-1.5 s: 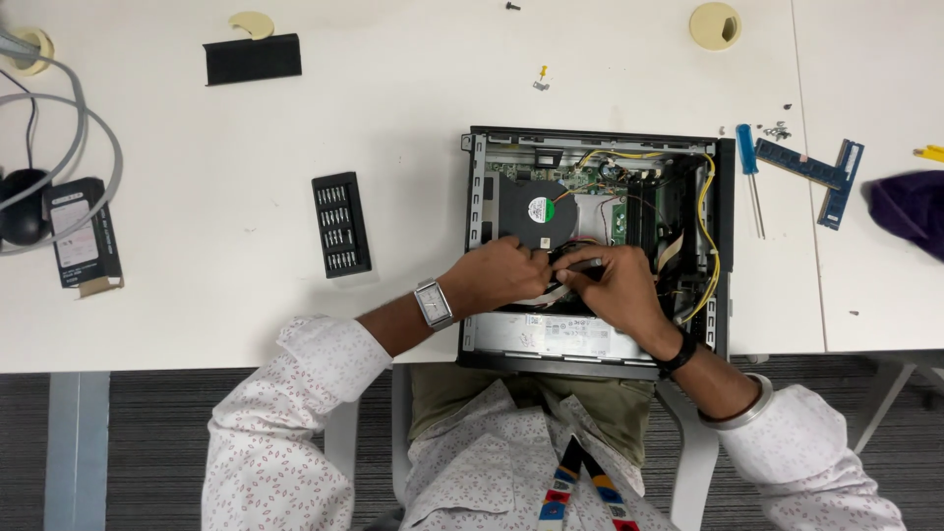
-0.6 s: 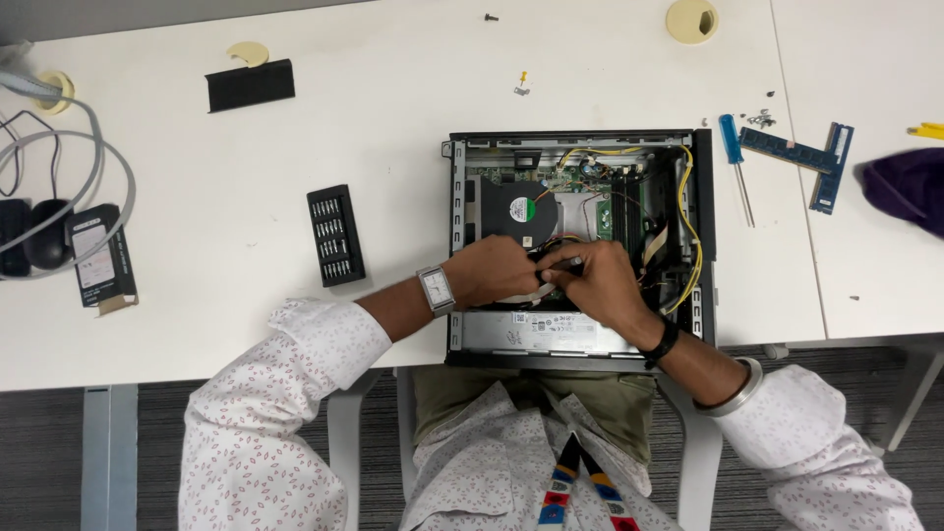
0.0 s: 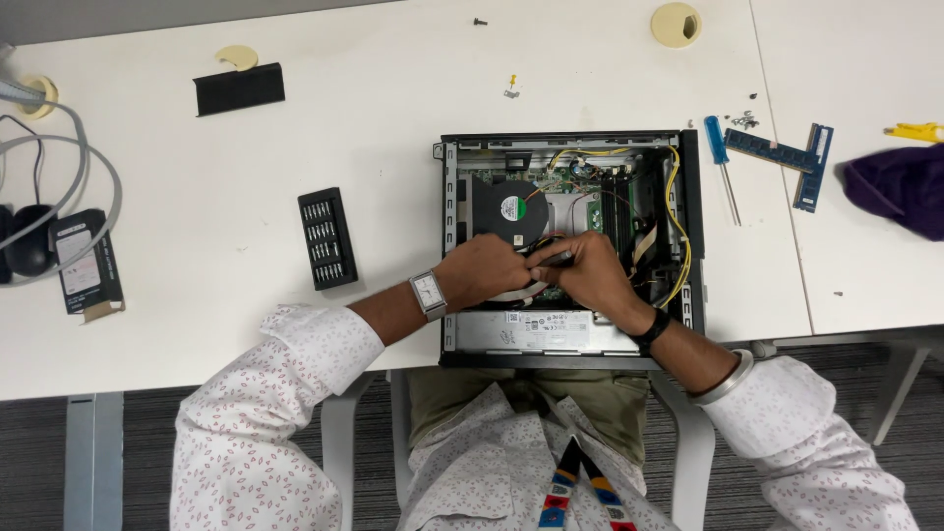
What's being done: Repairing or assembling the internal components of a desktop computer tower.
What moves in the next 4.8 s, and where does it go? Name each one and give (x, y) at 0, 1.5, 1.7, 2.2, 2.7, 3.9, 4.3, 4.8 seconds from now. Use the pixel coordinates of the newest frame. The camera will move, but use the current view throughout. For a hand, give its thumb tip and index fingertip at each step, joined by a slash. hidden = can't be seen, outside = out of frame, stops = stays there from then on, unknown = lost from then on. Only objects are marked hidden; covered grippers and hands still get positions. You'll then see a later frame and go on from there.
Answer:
silver precision screwdriver: (558, 258) (562, 253) (561, 257) (567, 255) (571, 248) (580, 242) stops
left hand: (509, 275)/(502, 278) (495, 294)/(492, 298) (494, 286)/(495, 289) (501, 309)/(517, 299) (516, 274)/(507, 276) (529, 277)/(510, 279) stops
right hand: (533, 272)/(529, 261) (543, 266)/(538, 258) (545, 275)/(538, 268) (548, 271)/(539, 261) (556, 261)/(548, 253) (579, 252)/(599, 262) stops

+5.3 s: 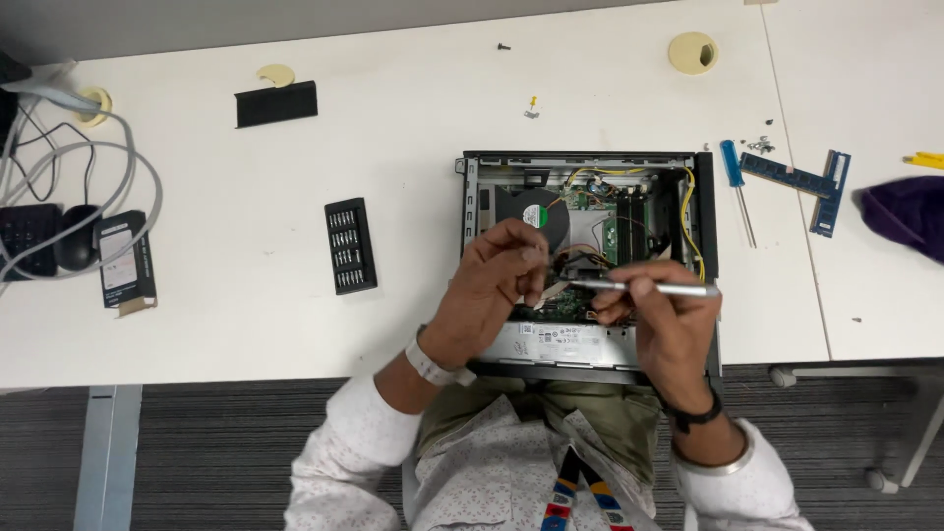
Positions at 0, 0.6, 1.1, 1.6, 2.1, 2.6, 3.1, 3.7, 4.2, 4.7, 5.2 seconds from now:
silver precision screwdriver: (645, 288) (627, 339) (629, 341) (631, 328) (633, 333) (610, 283) (591, 260) (607, 290) (596, 295) (654, 286) (655, 286)
left hand: (540, 258)/(546, 256) (550, 300)/(566, 296) (551, 303)/(564, 301) (557, 309)/(564, 301) (547, 307)/(560, 303) (533, 281)/(537, 267) (523, 274)/(530, 257) (541, 309)/(562, 275) (551, 308)/(569, 279) (518, 273)/(532, 192) (489, 276)/(521, 196)
right hand: (632, 281)/(613, 275) (618, 335)/(609, 318) (622, 340)/(613, 318) (640, 335)/(621, 310) (636, 336)/(617, 313) (592, 284)/(579, 268) (573, 262)/(560, 256) (591, 290)/(579, 282) (595, 293)/(585, 288) (663, 283)/(656, 274) (658, 283)/(653, 273)

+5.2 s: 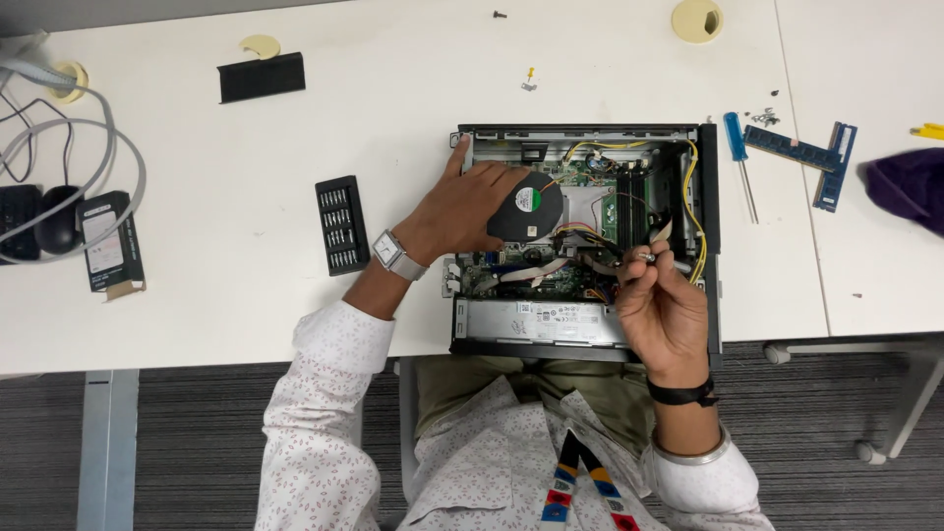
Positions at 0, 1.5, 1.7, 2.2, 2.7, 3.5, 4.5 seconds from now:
silver precision screwdriver: (664, 261) (652, 264) (654, 264) (651, 263) (644, 263) (596, 256) (568, 262)
left hand: (492, 253)/(524, 170) (492, 257)/(523, 176) (497, 249)/(517, 172) (492, 240)/(505, 179) (494, 233)/(507, 177) (534, 261)/(536, 255) (531, 249)/(538, 247)
right hand: (667, 259)/(662, 248) (658, 262)/(653, 252) (659, 262)/(654, 252) (655, 263)/(650, 253) (649, 262)/(645, 252) (585, 249)/(570, 249) (565, 258)/(545, 241)

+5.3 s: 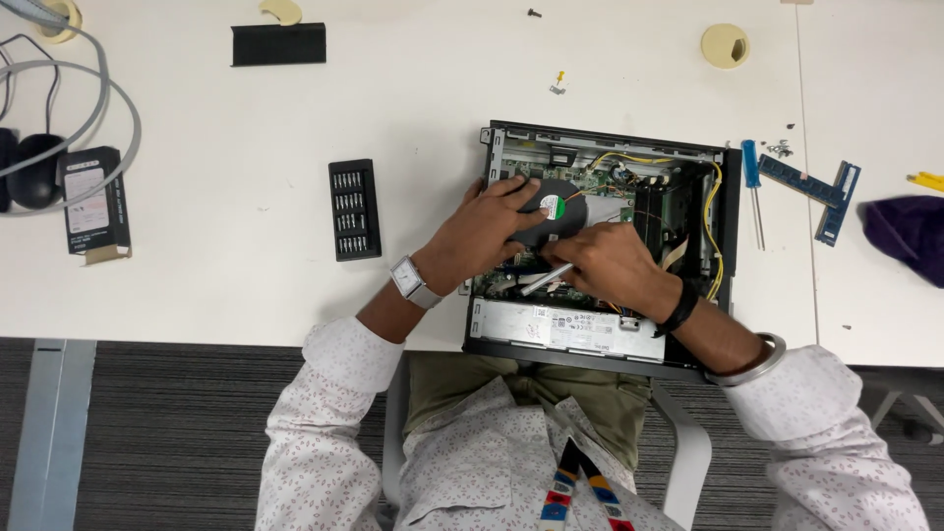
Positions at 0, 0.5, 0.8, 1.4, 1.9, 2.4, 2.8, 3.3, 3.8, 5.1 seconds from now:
silver precision screwdriver: (547, 279) (550, 286) (544, 290) (571, 282) (642, 224) (637, 234) (629, 234) (591, 248) (545, 290) (551, 322)
flat beige cable: (538, 277) (538, 277) (538, 277) (538, 277) (538, 277) (538, 277) (538, 277) (538, 277) (538, 277) (534, 316)
left hand: (522, 253)/(546, 215) (519, 252)/(543, 216) (517, 254)/(542, 218) (512, 226)/(532, 163) (520, 247)/(558, 172) (508, 247)/(552, 169) (506, 250)/(546, 168) (499, 251)/(538, 179) (500, 255)/(532, 186) (499, 261)/(540, 189)
right hand: (567, 267)/(551, 254) (566, 271)/(549, 255) (566, 268)/(547, 254) (563, 264)/(554, 247) (614, 211)/(611, 193) (611, 220)/(610, 202) (605, 220)/(603, 202) (575, 246)/(570, 228) (569, 270)/(543, 256) (576, 309)/(545, 298)

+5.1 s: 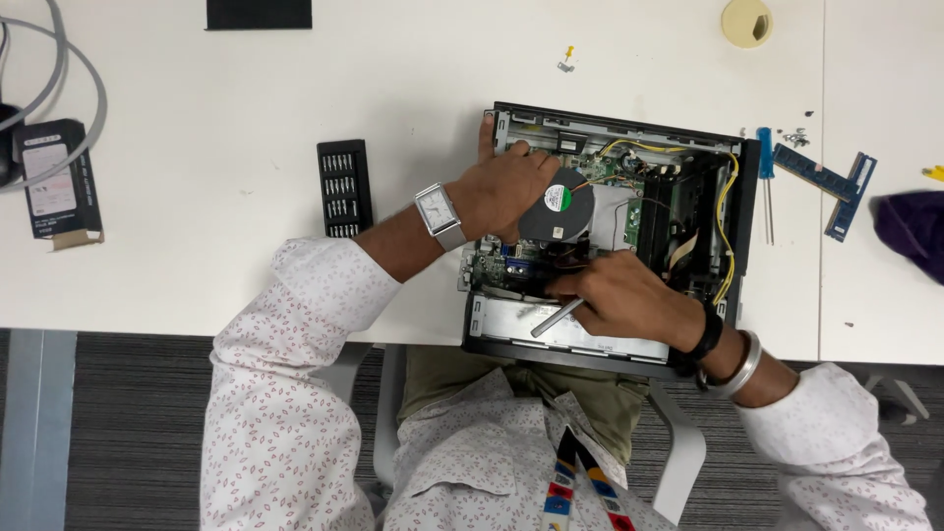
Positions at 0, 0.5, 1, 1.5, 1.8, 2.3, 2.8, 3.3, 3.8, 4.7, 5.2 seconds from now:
silver precision screwdriver: (558, 316) (578, 338) (572, 350) (579, 353) (581, 357) (672, 249) (571, 279) (588, 268) (572, 288) (568, 274) (569, 273)
flat beige cable: (537, 299) (543, 298) (541, 300) (541, 298) (543, 297) (554, 281) stops
left hand: (502, 245)/(549, 166) (509, 247)/(551, 162) (518, 211)/(542, 163) (513, 228)/(537, 165) (513, 221)/(533, 175) (516, 222)/(533, 173) (521, 222)/(536, 171) (515, 223)/(534, 179) (519, 227)/(537, 179) (521, 224)/(545, 168) (517, 220)/(541, 174)
right hand: (584, 303)/(551, 290) (573, 315)/(557, 293) (569, 325)/(555, 290) (581, 331)/(557, 291) (588, 331)/(556, 294) (640, 257)/(627, 281) (589, 269)/(562, 252) (594, 269)/(593, 257) (592, 280)/(592, 269) (584, 276)/(584, 267) (591, 274)/(582, 263)

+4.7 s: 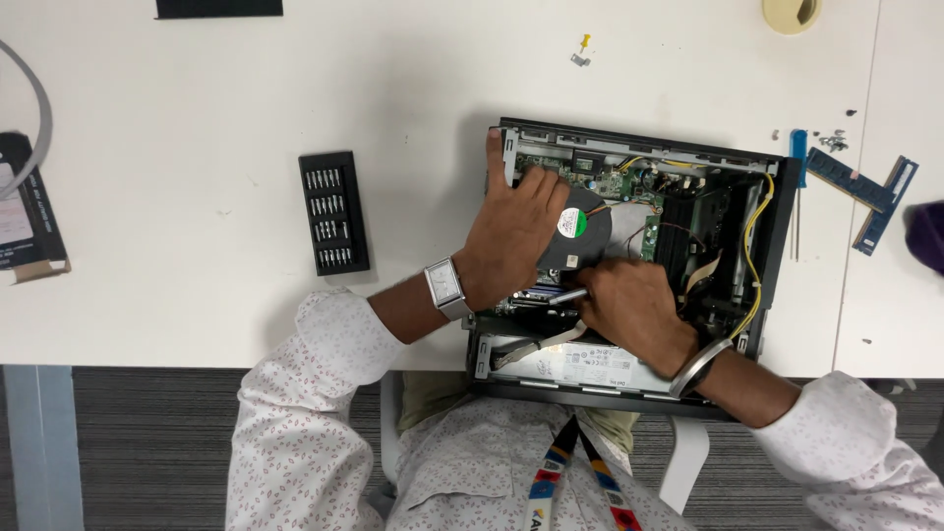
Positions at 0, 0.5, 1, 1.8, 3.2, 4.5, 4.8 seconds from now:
silver precision screwdriver: (569, 296) (571, 296) (565, 297) (684, 285) (624, 288) (551, 315) (545, 317)
left hand: (520, 248)/(551, 186) (516, 242)/(546, 192) (524, 256)/(547, 191) (524, 241)/(566, 167) (539, 270)/(578, 182) (516, 261)/(575, 180) (517, 262)/(572, 179)
right hand: (587, 301)/(587, 290) (595, 300)/(586, 286) (594, 298)/(594, 289) (646, 286)/(646, 273) (598, 284)/(595, 265) (579, 289)/(578, 278) (575, 288)/(579, 277)

